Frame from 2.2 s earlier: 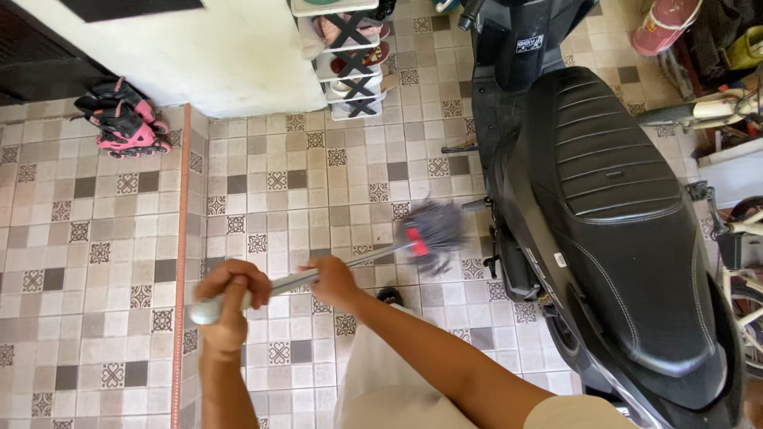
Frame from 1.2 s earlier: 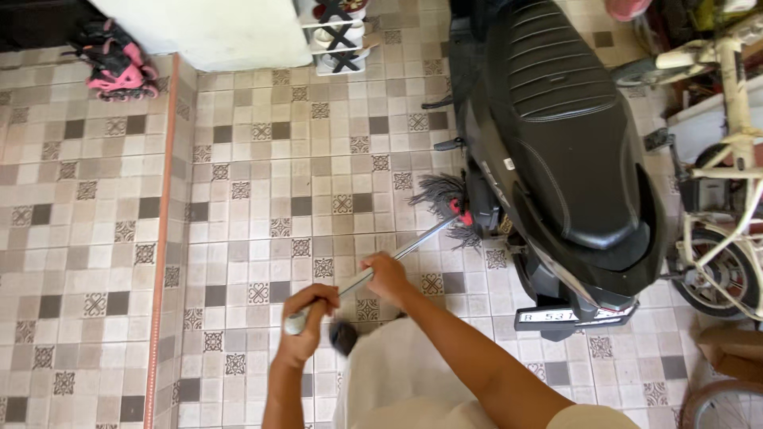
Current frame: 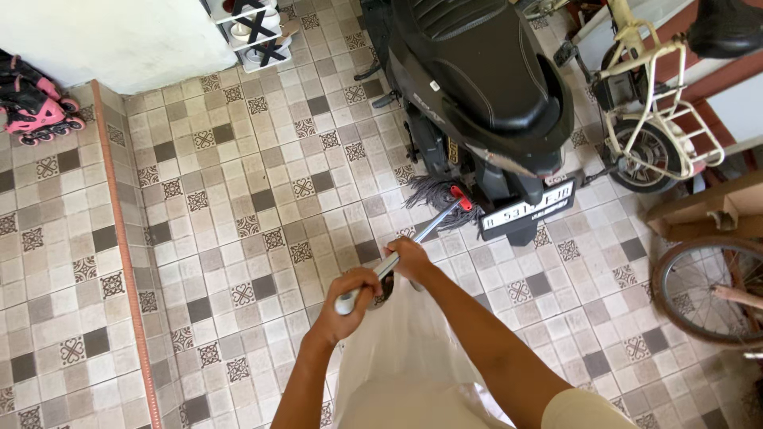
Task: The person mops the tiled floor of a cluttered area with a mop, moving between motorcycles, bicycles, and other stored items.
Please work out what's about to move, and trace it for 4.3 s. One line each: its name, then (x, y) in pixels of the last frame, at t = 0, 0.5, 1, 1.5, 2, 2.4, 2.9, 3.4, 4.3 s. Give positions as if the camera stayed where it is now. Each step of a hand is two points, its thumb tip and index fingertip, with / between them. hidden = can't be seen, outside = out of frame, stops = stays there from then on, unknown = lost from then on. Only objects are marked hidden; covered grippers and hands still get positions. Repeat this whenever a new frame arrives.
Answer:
grey string mop with red clamp: (424, 232) (337, 264) (451, 279) (546, 278) (401, 311) (400, 322) (536, 300) (403, 332) (529, 304)
left hand: (368, 291)/(373, 289) (305, 311)/(310, 313) (413, 338)/(421, 341) (509, 363)/(515, 364) (374, 390)/(382, 389) (378, 401)/(383, 401) (504, 374)/(512, 374) outside (513, 385)/(523, 385)
right hand: (384, 255)/(392, 258) (307, 291)/(297, 274) (397, 304)/(394, 289) (484, 296)/(490, 302) (340, 324)/(356, 324) (352, 347)/(351, 336) (480, 311)/(487, 315) (352, 351)/(353, 344) (473, 316)/(478, 316)

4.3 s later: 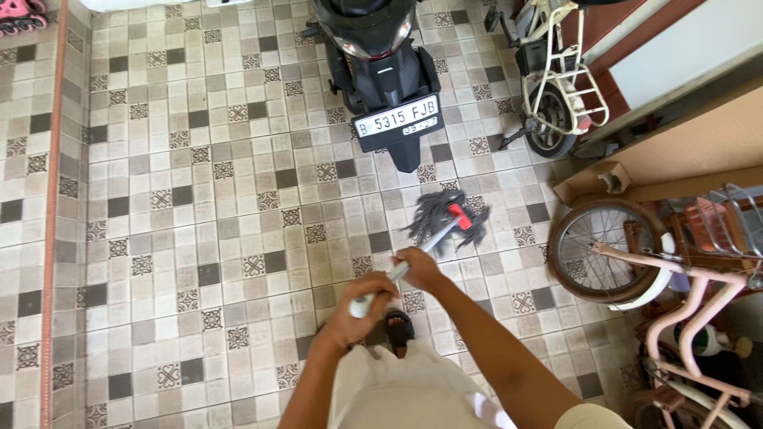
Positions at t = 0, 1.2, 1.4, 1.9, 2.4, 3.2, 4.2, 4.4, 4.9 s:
grey string mop with red clamp: (432, 242) (335, 282) (402, 275) (398, 273) (269, 292) (446, 275) (323, 301) (395, 291) (452, 288)
left hand: (384, 297)/(391, 296) (279, 344)/(287, 345) (344, 325)/(351, 325) (327, 316)/(335, 315) (276, 344)/(282, 338) (401, 328)/(405, 328) (296, 374)/(302, 375) (355, 359)/(361, 361) (399, 348)/(404, 343)
right hand: (395, 266)/(400, 266) (300, 315)/(298, 298) (362, 299)/(359, 283) (359, 292)/(357, 280) (263, 332)/(264, 316) (410, 292)/(413, 291) (291, 329)/(292, 312) (348, 309)/(352, 301) (409, 310)/(408, 299)

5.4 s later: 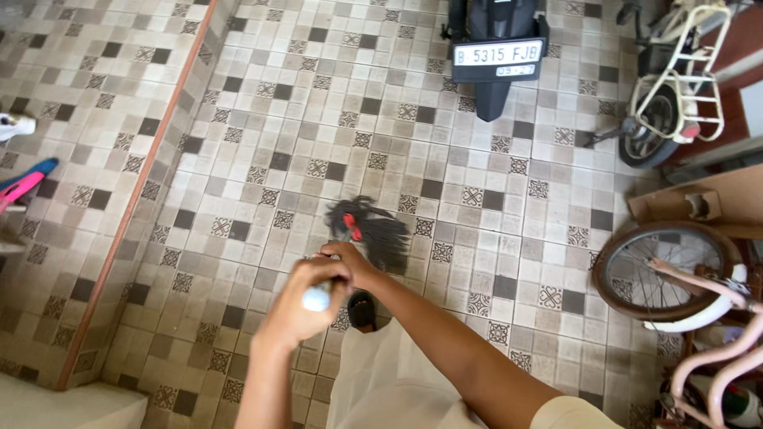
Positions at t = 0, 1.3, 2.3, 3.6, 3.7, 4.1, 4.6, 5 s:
grey string mop with red clamp: (347, 236) (432, 264) (521, 294) (437, 329) (469, 345) outside outside outside
left hand: (339, 284)/(347, 286) (367, 298)/(375, 301) (492, 347)/(495, 352) (416, 386)/(418, 392) (438, 395)/(440, 404) outside outside outside
right hand: (323, 267)/(320, 261) (375, 281)/(385, 269) (472, 298)/(476, 300) (378, 329)/(384, 320) (402, 333)/(409, 324) (521, 384)/(522, 394) outside outside

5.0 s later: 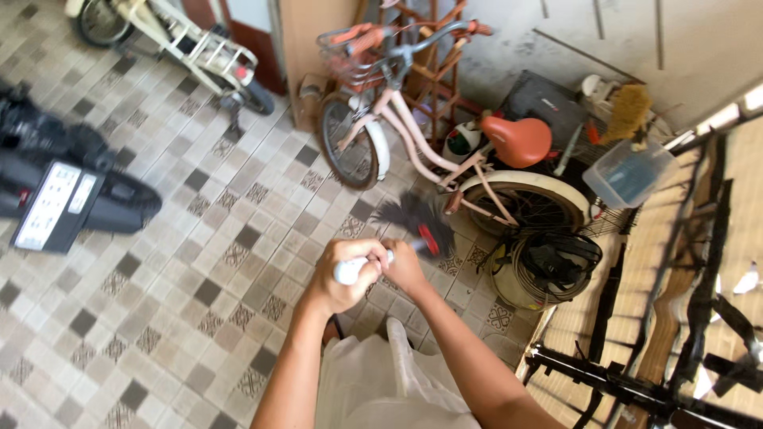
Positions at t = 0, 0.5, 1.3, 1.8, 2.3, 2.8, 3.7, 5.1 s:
grey string mop with red clamp: (412, 245) (413, 232) (392, 133) (435, 198) (376, 158) (469, 301) (328, 248) (271, 317)
left hand: (374, 265)/(380, 266) (349, 207)/(353, 215) (312, 122)/(315, 125) (354, 163)/(359, 168) (336, 170)/(335, 175) (397, 317)/(398, 320) (323, 295)/(323, 297) (208, 343)/(214, 345)
right hand: (377, 258)/(381, 251) (372, 222)/(376, 223) (352, 144)/(358, 155) (395, 199)/(401, 201) (345, 154)/(351, 174) (425, 285)/(430, 296) (307, 283)/(305, 265) (241, 308)/(247, 297)

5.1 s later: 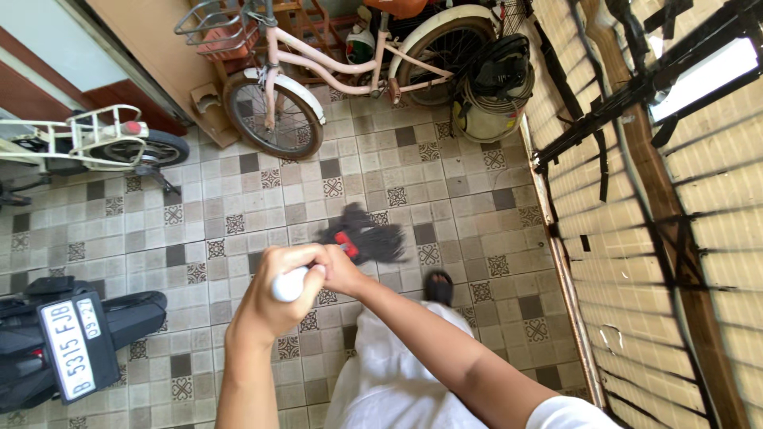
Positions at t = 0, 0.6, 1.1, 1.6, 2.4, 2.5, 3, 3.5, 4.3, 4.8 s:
grey string mop with red clamp: (341, 247) (487, 235) (460, 258) (426, 277) (489, 265) (460, 263) (427, 248) (531, 238) (376, 292) (507, 295)
left hand: (319, 270)/(323, 271) (455, 288)/(463, 292) (426, 293)/(435, 298) (443, 343)/(446, 346) (439, 307)/(443, 312) (415, 313)/(418, 317) (445, 327)/(444, 327) (513, 309)/(516, 313) (417, 350)/(420, 348) (495, 365)/(504, 366)
right hand: (304, 274)/(302, 263) (435, 248)/(443, 254) (401, 277)/(401, 267) (373, 290)/(386, 295) (427, 267)/(432, 272) (401, 265)/(407, 272) (383, 259)/(394, 266) (475, 244)/(482, 250) (353, 323)/(347, 314) (449, 305)/(462, 303)

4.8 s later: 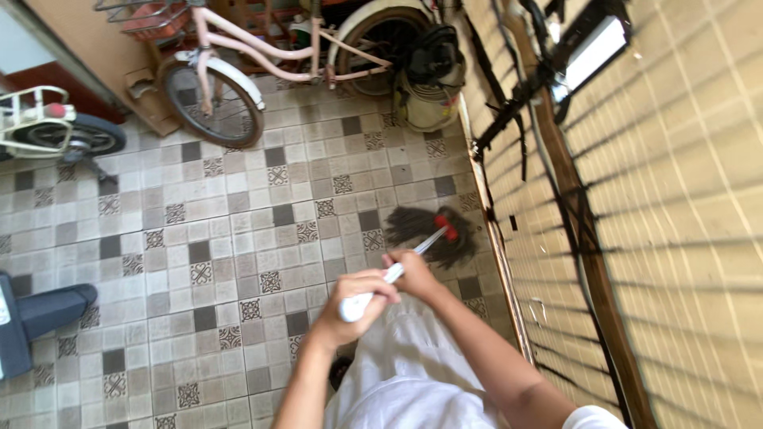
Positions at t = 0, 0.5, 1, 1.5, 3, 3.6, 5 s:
grey string mop with red clamp: (421, 248) (368, 278) (252, 345) (428, 300) (472, 342) (359, 373) outside
left hand: (384, 300)/(392, 301) (290, 340)/(294, 346) (243, 417)/(246, 419) (394, 382)/(398, 385) outside outside outside
right hand: (381, 270)/(395, 267) (328, 291)/(337, 292) (248, 374)/(248, 359) (390, 302)/(403, 308) (425, 338)/(437, 344) (323, 382)/(320, 374) outside/(305, 419)

